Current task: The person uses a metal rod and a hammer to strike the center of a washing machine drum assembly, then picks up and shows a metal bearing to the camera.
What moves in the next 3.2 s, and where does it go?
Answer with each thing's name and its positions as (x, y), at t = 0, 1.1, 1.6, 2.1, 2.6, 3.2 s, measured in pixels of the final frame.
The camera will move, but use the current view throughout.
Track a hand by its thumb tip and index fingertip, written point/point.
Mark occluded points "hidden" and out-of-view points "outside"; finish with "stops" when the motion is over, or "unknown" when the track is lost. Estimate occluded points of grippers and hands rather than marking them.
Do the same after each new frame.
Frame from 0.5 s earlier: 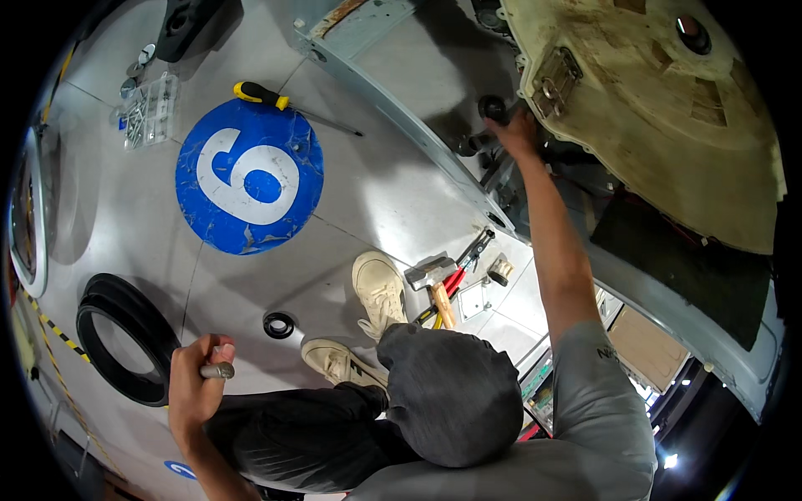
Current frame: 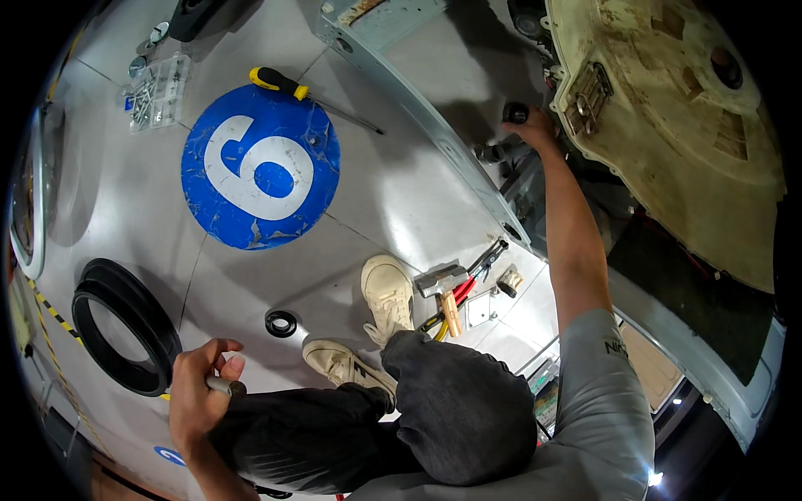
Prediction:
metal rod: (221, 386) (230, 408) (234, 415) (158, 460) (159, 446) (127, 452)
round metal bearing: (515, 113) (372, 263) (310, 341) (159, 356) (158, 391) (225, 306)
left hand: (241, 356)/(233, 357) (246, 398)/(239, 390) (253, 406)/(241, 396) (148, 453)/(148, 381) (153, 462)/(177, 379) (103, 442)/(101, 385)
right hand: (504, 127)/(527, 109) (577, 271)/(244, 242) (495, 409)/(176, 248) (206, 369)/(112, 336) (201, 401)/(116, 368) (238, 328)/(220, 285)

